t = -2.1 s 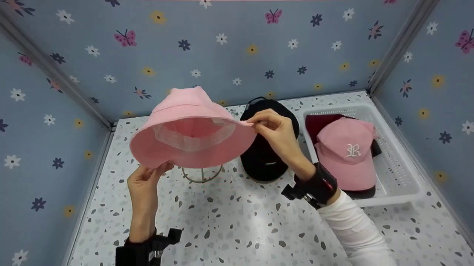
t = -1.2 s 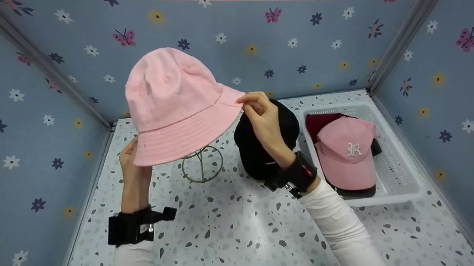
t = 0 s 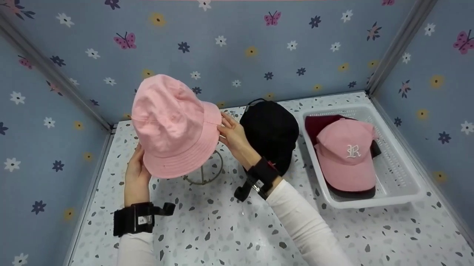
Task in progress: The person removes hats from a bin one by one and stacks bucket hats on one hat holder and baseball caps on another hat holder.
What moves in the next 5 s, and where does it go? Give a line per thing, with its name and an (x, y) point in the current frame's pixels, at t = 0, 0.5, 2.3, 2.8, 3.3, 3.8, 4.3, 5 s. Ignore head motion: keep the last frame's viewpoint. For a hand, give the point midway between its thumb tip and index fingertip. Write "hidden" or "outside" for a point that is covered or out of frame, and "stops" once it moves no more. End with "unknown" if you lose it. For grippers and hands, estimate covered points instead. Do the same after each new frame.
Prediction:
pink bucket hat: (176, 126) (176, 132) (187, 145) (190, 152) stops
right hand: (213, 115) (212, 121) (214, 142) (216, 147) (217, 149) (217, 152) (218, 152) (224, 166)

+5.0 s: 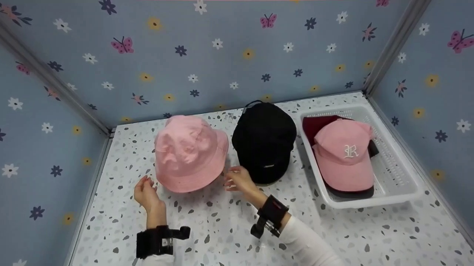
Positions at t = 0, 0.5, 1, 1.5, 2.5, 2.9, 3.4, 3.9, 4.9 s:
left hand: (144, 174) (151, 170) (179, 161) (211, 155) (285, 163) (302, 169) (310, 171) (318, 177) (318, 177)
right hand: (223, 168) (230, 166) (245, 158) (272, 144) (328, 123) (338, 117) (336, 113) (334, 115) (338, 121)

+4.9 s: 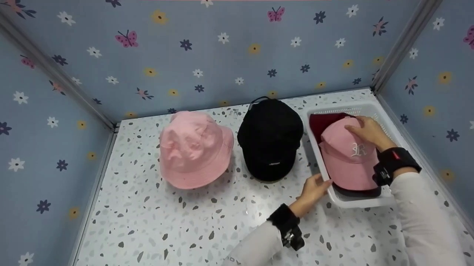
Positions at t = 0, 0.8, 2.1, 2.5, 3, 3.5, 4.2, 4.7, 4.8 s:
pink baseball cap with white letter R: (350, 152) (351, 159) (354, 155) (356, 147) (356, 138) (349, 142) (337, 148) (331, 145) (328, 143)
left hand: (325, 175) (324, 175) (324, 177) (319, 175) (309, 170) (307, 166) (299, 173) (291, 171) (289, 170)
right hand: (346, 118) (348, 125) (357, 122) (362, 116) (374, 105) (374, 107) (365, 111) (364, 105) (362, 106)

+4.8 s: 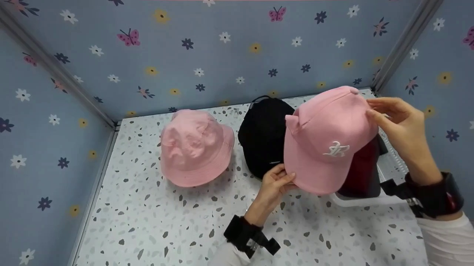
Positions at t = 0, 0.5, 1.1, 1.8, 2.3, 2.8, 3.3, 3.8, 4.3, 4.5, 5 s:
pink baseball cap with white letter R: (329, 140) (313, 133) (294, 125) (283, 124) (286, 126) (285, 127) (284, 123) (280, 109) (276, 108) (274, 113) (272, 122)
left hand: (289, 168) (277, 165) (267, 160) (261, 158) (250, 140) (240, 109) (235, 99) (237, 89) (235, 91) (235, 96) (236, 106)
right hand: (363, 105) (351, 114) (333, 134) (309, 149) (314, 151) (314, 150) (315, 147) (310, 136) (302, 133) (300, 138) (299, 145)

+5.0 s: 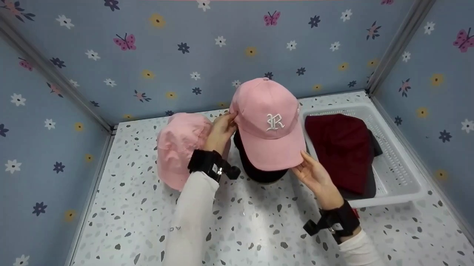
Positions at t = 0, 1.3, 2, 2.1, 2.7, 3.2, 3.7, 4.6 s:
pink baseball cap with white letter R: (268, 124) (269, 139) (268, 140) (269, 140) (269, 140) (270, 143) stops
left hand: (232, 109) (234, 123) (234, 124) (233, 124) (233, 129) (234, 133) (236, 132) (238, 140)
right hand: (294, 147) (291, 160) (293, 131) (293, 126) (290, 127) (289, 136) stops

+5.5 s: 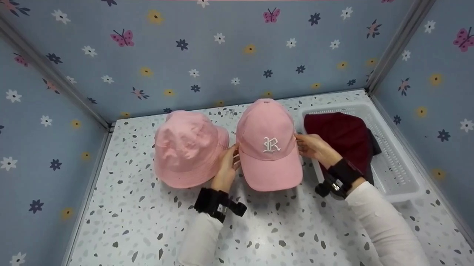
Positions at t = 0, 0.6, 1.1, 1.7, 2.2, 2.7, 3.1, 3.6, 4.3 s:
left hand: (235, 141) (230, 149) (240, 151) (293, 166) (320, 179) (317, 179) (319, 180) stops
right hand: (288, 134) (294, 136) (305, 129) (316, 122) (327, 117) (339, 115) (344, 115) (350, 115) (346, 123)

